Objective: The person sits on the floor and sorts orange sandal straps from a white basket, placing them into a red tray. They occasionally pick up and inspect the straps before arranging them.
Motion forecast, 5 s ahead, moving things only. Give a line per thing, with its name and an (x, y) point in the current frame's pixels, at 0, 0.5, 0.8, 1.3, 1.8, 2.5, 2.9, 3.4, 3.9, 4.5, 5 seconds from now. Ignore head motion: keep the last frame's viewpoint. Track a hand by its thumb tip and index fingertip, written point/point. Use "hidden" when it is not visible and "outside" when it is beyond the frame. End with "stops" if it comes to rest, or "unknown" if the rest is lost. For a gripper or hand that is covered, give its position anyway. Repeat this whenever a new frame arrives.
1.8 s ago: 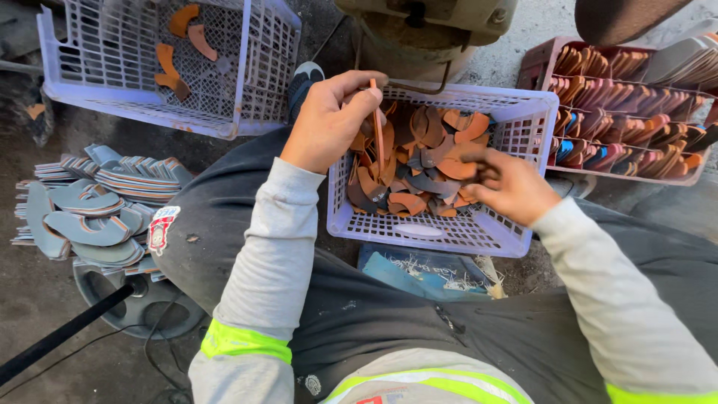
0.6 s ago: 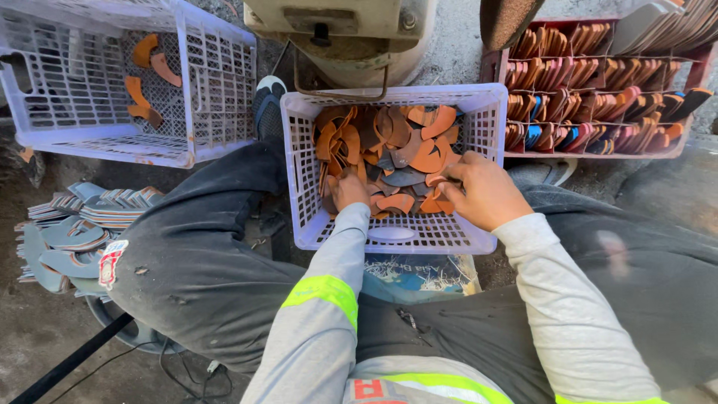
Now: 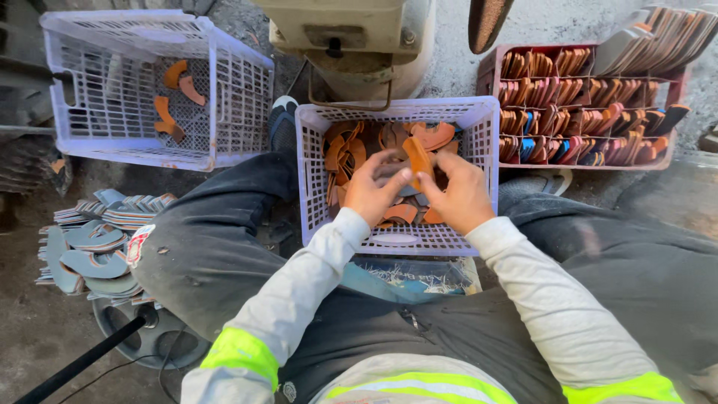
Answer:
brown and orange curved strap: (421, 162) (392, 185) (401, 178) (427, 157) (412, 174) (395, 173) (405, 168) (399, 167) (482, 154) (630, 98) outside
orange curved strap: (411, 160) (384, 183) (394, 176) (394, 176) (405, 171) (387, 177) (400, 159) (391, 168) (410, 170) hidden hidden
left hand: (403, 178)/(395, 158) (369, 166)/(385, 144) (384, 162)/(391, 143) (374, 150)/(378, 143) (388, 161)/(394, 147) (371, 149)/(390, 132) (376, 154)/(385, 133) (370, 147)/(388, 129) (401, 157)/(406, 133) (464, 170)/(452, 144) (467, 194)/(460, 181)
right hand: (420, 177)/(426, 168) (390, 219)/(403, 190) (403, 206)/(413, 183) (447, 170)/(444, 166) (409, 187)/(412, 171) (401, 213)/(406, 184) (428, 184)/(416, 175) (411, 200)/(411, 178) (465, 166)/(465, 144) (556, 138)/(564, 119) outside

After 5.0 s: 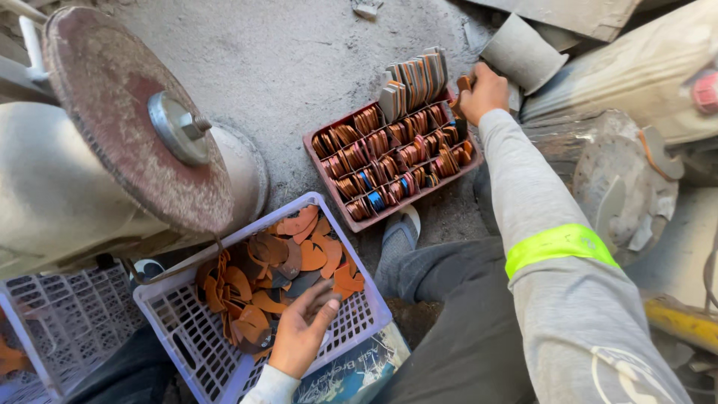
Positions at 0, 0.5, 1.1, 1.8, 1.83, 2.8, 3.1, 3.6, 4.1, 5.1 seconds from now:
brown and orange curved strap: (462, 94) (451, 86) (448, 85) (450, 92) (451, 91) (446, 85) hidden hidden hidden hidden
left hand: (335, 303)/(329, 284) (337, 290)/(335, 280) (337, 286)/(333, 275) (411, 193)/(408, 181) (411, 191)/(408, 179) (403, 133)/(373, 107) (429, 86)/(383, 37) (435, 89)/(400, 41) (421, 81)/(408, 64) (396, 61)/(383, 51)
right hand: (459, 79)/(471, 70) (445, 83)/(455, 74) (445, 90)/(450, 75) (439, 94)/(441, 76) (439, 94)/(443, 76) (430, 88)/(439, 80) (447, 45)/(450, 42) (434, 53)/(432, 52) (411, 80)/(412, 67) (390, 103)/(407, 85)

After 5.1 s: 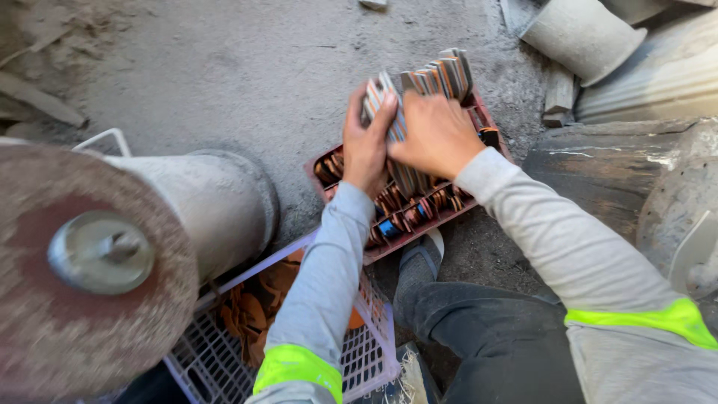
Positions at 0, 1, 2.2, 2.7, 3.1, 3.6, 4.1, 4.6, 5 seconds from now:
stack of grey and orange curved pieces: (392, 126) outside outside outside outside outside outside outside outside
left hand: (391, 90)/(378, 72) outside outside outside outside outside outside outside outside
right hand: (389, 140)/(411, 114) outside outside outside outside outside outside outside outside

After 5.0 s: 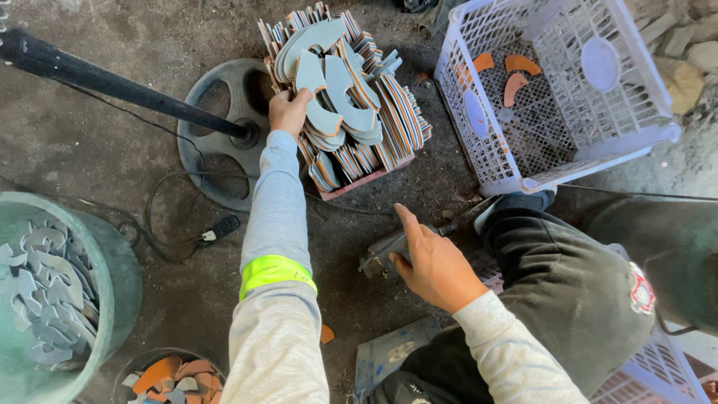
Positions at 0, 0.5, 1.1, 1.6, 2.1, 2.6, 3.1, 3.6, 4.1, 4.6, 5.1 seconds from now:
wide orange curved strap: hidden hidden hidden hidden hidden hidden hidden hidden (537, 371) (610, 401) outside
left hand: (313, 81)/(313, 85) (319, 78)/(300, 71) (479, 169)/(481, 155) outside outside/(648, 395) outside/(648, 388) (696, 397)/(701, 383) outside outside outside/(687, 382) outside
right hand: (393, 260)/(402, 203) (393, 261)/(400, 204) (461, 268)/(459, 247) outside outside outside outside (611, 371)/(605, 369) (555, 359)/(565, 363) outside outside

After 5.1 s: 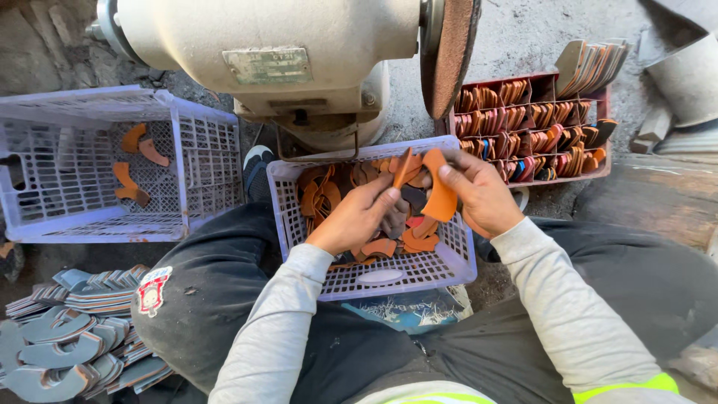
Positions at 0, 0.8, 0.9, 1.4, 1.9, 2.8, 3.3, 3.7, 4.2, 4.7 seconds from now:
wide orange curved strap: (440, 189) (428, 195) (423, 195) (393, 185) (395, 190) (392, 186) (419, 180) (450, 182) (688, 88) (633, 157)
small orange curved strap: (403, 168) (416, 190) (409, 189) (385, 184) (391, 182) (386, 183) (413, 184) hidden hidden hidden
left hand: (396, 192)/(403, 192) (404, 190)/(413, 202) (397, 184)/(407, 193) (371, 166)/(379, 145) (380, 168)/(388, 150) (373, 161)/(387, 143) (420, 198)/(423, 163) (448, 198)/(456, 153) (444, 199)/(432, 163) (419, 219)/(409, 201)
right hand: (443, 169)/(429, 157) (419, 203)/(417, 173) (420, 204)/(409, 174) (401, 211)/(392, 174) (400, 224)/(397, 184) (403, 222)/(398, 191) (425, 190)/(429, 182) (448, 188)/(453, 182) outside (644, 150)/(658, 153)

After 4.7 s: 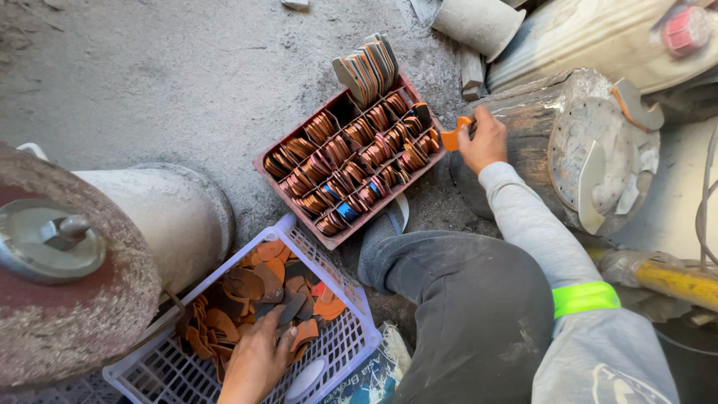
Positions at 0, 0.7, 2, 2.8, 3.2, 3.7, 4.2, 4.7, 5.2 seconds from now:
wide orange curved strap: (455, 135) (375, 92) (337, 109) hidden hidden hidden hidden hidden hidden
orange curved strap with flared end: hidden hidden hidden (224, 310) (251, 269) (241, 300) (263, 365) outside outside
salmon curved strap: hidden hidden hidden hidden hidden hidden (232, 354) (221, 397) (213, 386)
left hand: (292, 329)/(279, 308) (297, 328)/(283, 306) (287, 349)/(274, 316) (221, 378)/(200, 359) outside/(182, 375) (207, 398)/(186, 371) (225, 389)/(217, 352) (200, 385)/(224, 377) (196, 381)/(194, 342)
right hand: (460, 124)/(471, 121) (386, 82)/(393, 76) (327, 107)/(328, 98) (313, 246)/(320, 222) (252, 255)/(284, 243) (249, 279)/(252, 256) (283, 304)/(281, 289) (241, 392)/(220, 393) outside/(208, 396)

